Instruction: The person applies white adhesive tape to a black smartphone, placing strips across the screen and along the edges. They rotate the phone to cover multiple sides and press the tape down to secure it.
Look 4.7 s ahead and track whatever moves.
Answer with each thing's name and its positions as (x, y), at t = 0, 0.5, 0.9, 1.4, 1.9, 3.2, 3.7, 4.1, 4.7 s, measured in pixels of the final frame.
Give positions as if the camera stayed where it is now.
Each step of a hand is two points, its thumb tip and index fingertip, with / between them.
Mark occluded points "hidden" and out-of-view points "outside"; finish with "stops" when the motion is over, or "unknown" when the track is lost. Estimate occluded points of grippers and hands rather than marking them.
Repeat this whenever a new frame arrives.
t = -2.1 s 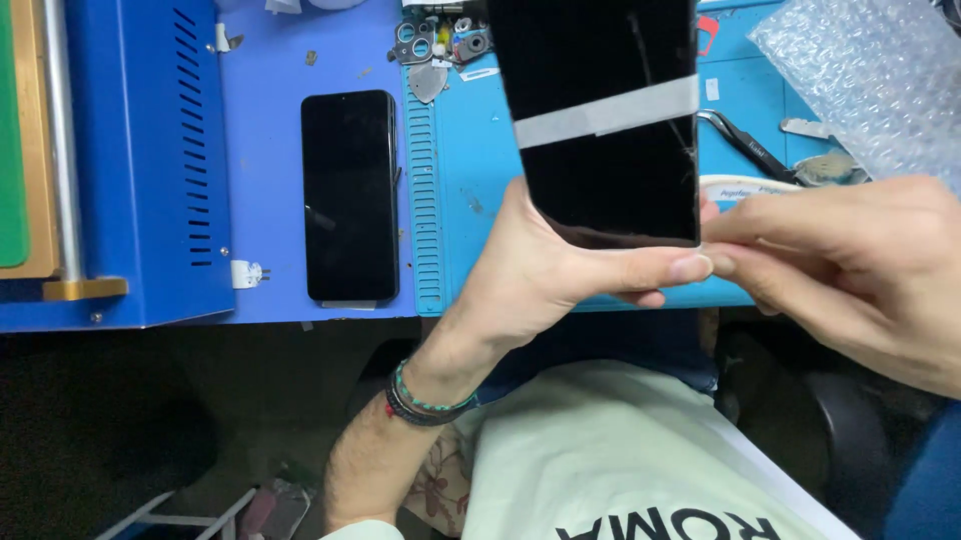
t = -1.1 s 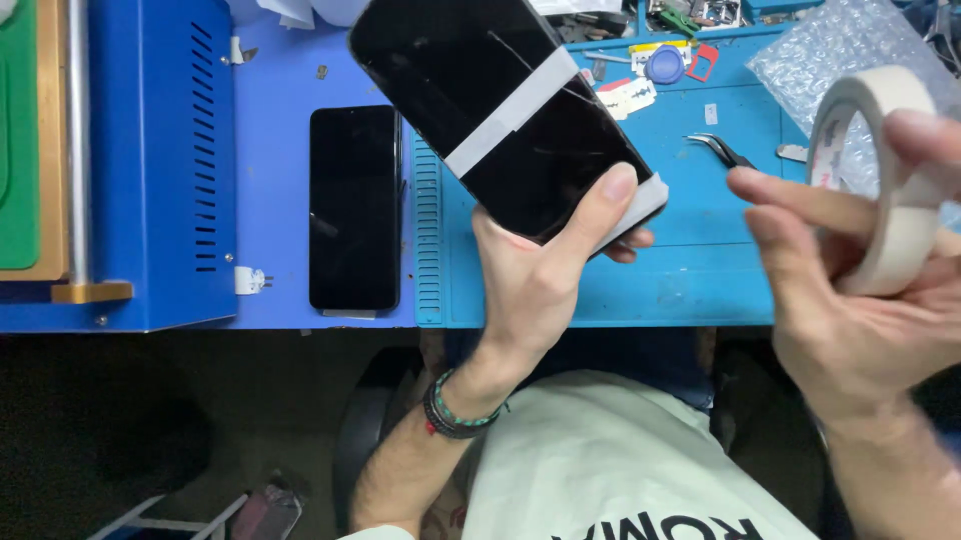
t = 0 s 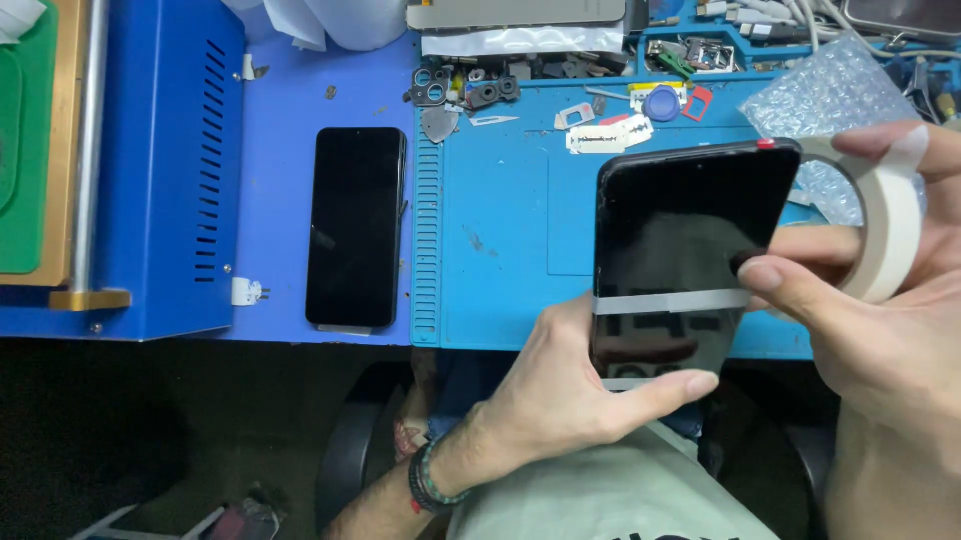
black smartphone with white tape bands: (679, 270) (698, 288) (732, 281) (723, 268) (717, 279) (648, 281) (638, 276) (625, 266) (623, 284)
roll of white tape: (856, 220) (864, 250) (876, 223) (885, 224) (875, 218) (778, 254) (760, 261) (743, 268) (861, 224)
left hand: (701, 383)/(673, 317) (647, 249)/(621, 292) (667, 294)/(691, 248) (643, 263)/(699, 227) (663, 243)/(683, 223) (673, 221)/(694, 200) (690, 250)/(694, 242) (678, 243)/(670, 242) (660, 242)/(627, 123)
right hand: (745, 257)/(859, 149) (762, 277)/(881, 187) (822, 268)/(811, 222) (795, 257)/(803, 216) (804, 264)/(792, 220) (657, 326)/(711, 190) (656, 324)/(698, 198) (675, 300)/(848, 164) (853, 212)/(816, 219)

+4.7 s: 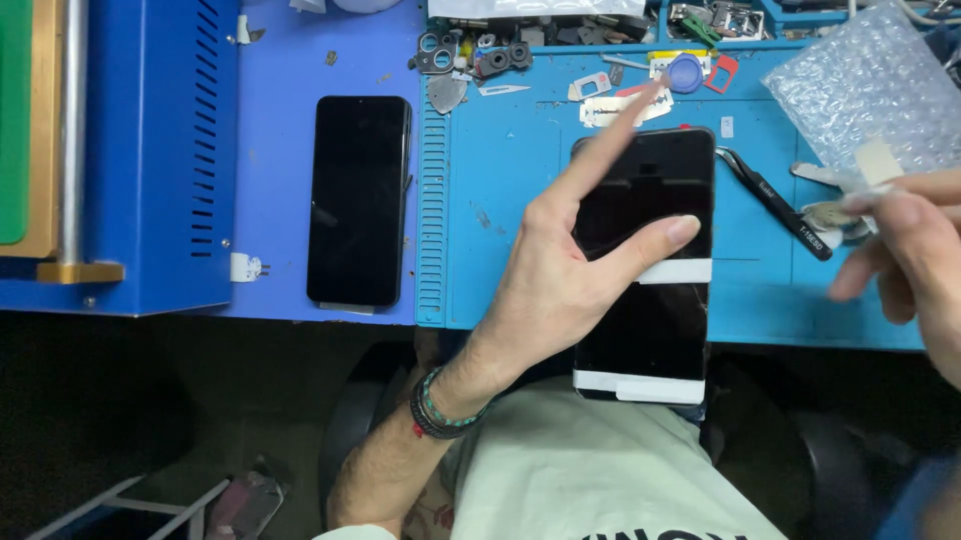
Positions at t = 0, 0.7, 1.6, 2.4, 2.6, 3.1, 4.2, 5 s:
black smartphone with white tape bands: (644, 266) (688, 206) (706, 213) (715, 220) (717, 221) (715, 220) (766, 342) (749, 246)
roll of white tape: (901, 202) (922, 172) (931, 178) (945, 185) (946, 184) (948, 182) (877, 190) (851, 144)
left hand: (687, 220)/(655, 89) (749, 215)/(704, 120) (775, 182)/(739, 144) (795, 186)/(760, 151) (794, 182)/(765, 150) (779, 165)/(755, 156) (800, 222)/(783, 207) (777, 165)/(776, 92)
right hand: (887, 190)/(844, 199) (771, 146)/(757, 173) (789, 142)/(784, 194) (797, 145)/(798, 201) (800, 150)/(800, 210) (787, 155)/(788, 191) (888, 232)/(863, 270) (900, 173)/(855, 160)

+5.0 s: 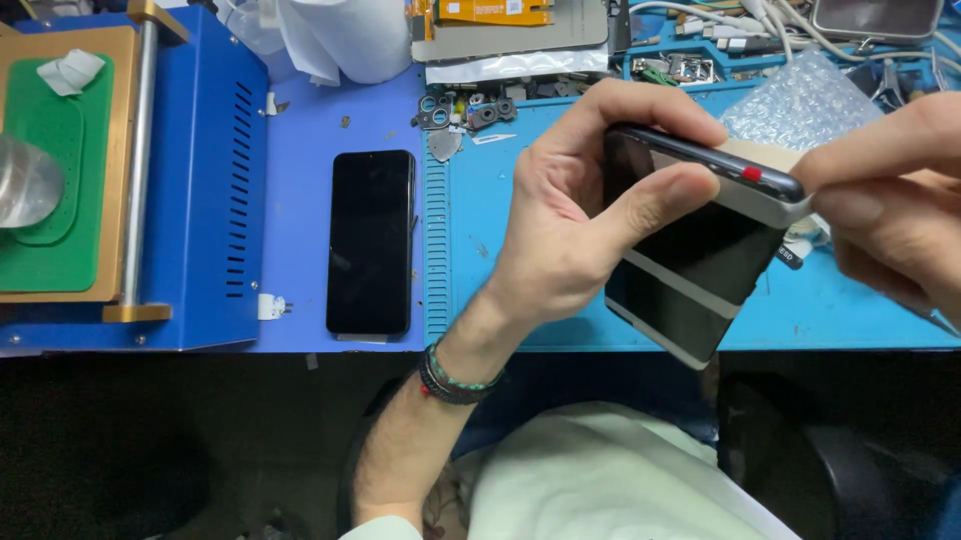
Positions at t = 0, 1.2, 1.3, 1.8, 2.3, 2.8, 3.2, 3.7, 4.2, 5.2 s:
black smartphone with white tape bands: (694, 247) (622, 214) (619, 218) (603, 240) (582, 228) (601, 224) (603, 247) (613, 241) (618, 258) (632, 245)
roll of white tape: (788, 165) (718, 187) (718, 185) (789, 218) (729, 184) (788, 146) (779, 152) (786, 153) (799, 166) (801, 149)
left hand: (703, 183)/(700, 130) (662, 272)/(634, 84) (665, 266)/(644, 81) (631, 308)/(629, 136) (588, 265)/(582, 125) (569, 214)/(590, 162) (561, 194)/(593, 161) (585, 193)/(584, 170) (596, 192)/(600, 169) (637, 194)/(605, 174)
right hand: (829, 186)/(794, 178) (722, 238)/(698, 243) (719, 243)/(694, 248) (705, 265)/(677, 268) (672, 240)/(637, 228) (709, 196)/(687, 186) (711, 170)/(702, 168) (716, 172)/(702, 174) (719, 166)/(701, 186) (734, 163)/(735, 162)

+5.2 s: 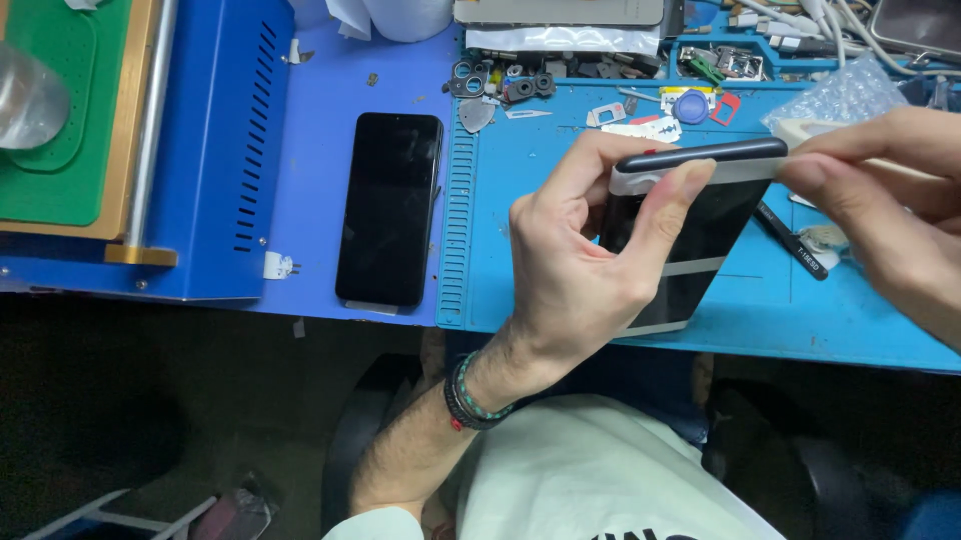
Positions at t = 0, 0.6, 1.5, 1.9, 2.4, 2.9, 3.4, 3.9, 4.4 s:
black smartphone with white tape bands: (683, 233) (689, 229) (686, 268) (694, 220) (651, 219) (616, 217) (618, 224) stops
roll of white tape: (856, 153) (839, 154) (820, 190) (839, 177) (810, 164) (781, 151) (737, 125) (710, 119) (715, 117)
left hand: (697, 179)/(662, 156) (681, 173)/(671, 147) (741, 214)/(700, 171) (730, 219)/(693, 96) (682, 276)/(690, 108) (617, 258)/(657, 101) (581, 268)/(655, 113) (570, 269)/(656, 124) (628, 194)/(667, 130)
right hand: (783, 162)/(782, 162) (794, 176)/(782, 171) (804, 239)/(795, 212) (764, 241)/(754, 216) unknown

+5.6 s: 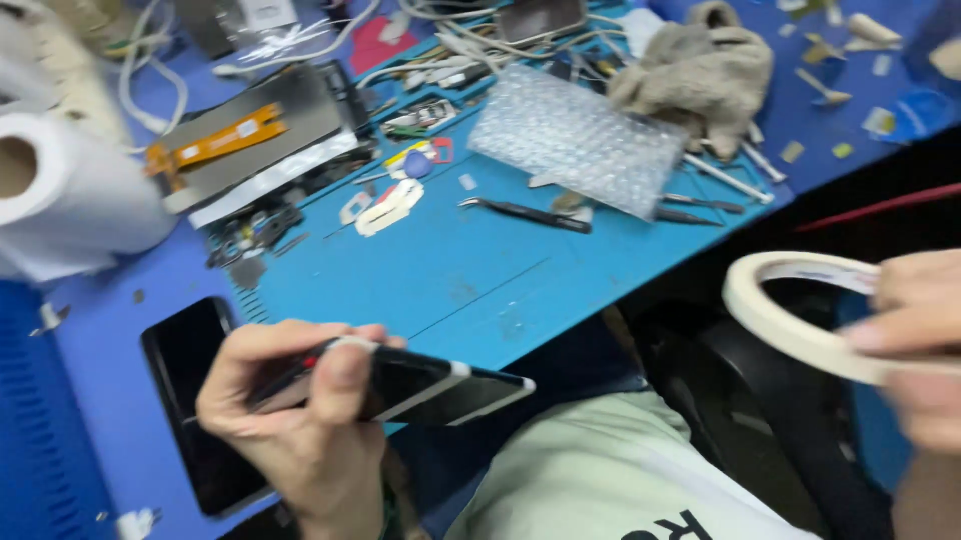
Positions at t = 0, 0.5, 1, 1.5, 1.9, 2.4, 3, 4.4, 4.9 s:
black smartphone with white tape bands: (398, 386) (437, 372) (424, 414) (487, 484) (510, 465) (508, 388) (516, 364) (513, 387) (521, 387)
left hand: (349, 339)/(331, 345) (332, 298)/(336, 312) (387, 320)/(377, 340) (433, 440)/(431, 433) (449, 413)/(452, 402) (443, 424)/(461, 346) (472, 406)/(481, 362) (520, 362)/(494, 295) (536, 363)/(504, 309)

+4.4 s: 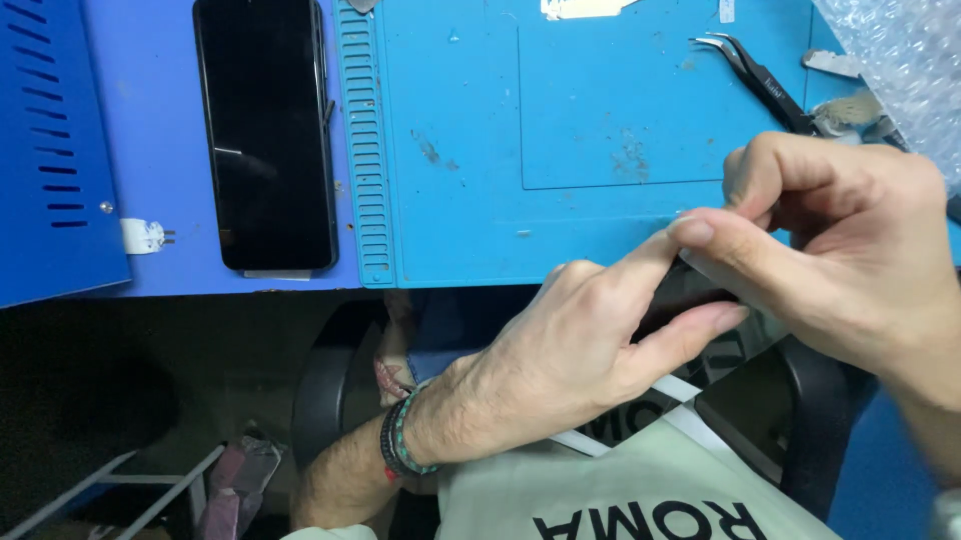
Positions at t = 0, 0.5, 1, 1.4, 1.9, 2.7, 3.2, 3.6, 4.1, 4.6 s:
black smartphone with white tape bands: (683, 342) (702, 351) (700, 346) (704, 352) (628, 359) (601, 348) (597, 341) (591, 343) (624, 342) (614, 319)
left hand: (730, 325)/(720, 214) (753, 338)/(727, 241) (741, 318)/(737, 212) (753, 338)/(701, 283) (652, 294)/(653, 290) (616, 304)/(646, 286) (602, 299)/(645, 288) (607, 303)/(648, 281) (636, 312)/(641, 251) (618, 300)/(619, 241)
right hand: (680, 218)/(750, 257) (677, 212)/(782, 262) (681, 203)/(746, 244) (657, 208)/(793, 265) (658, 280)/(653, 232) (637, 243)/(617, 211) (639, 221)/(621, 215) (619, 235)/(598, 212) (629, 243)/(618, 238) (610, 231)/(601, 229)

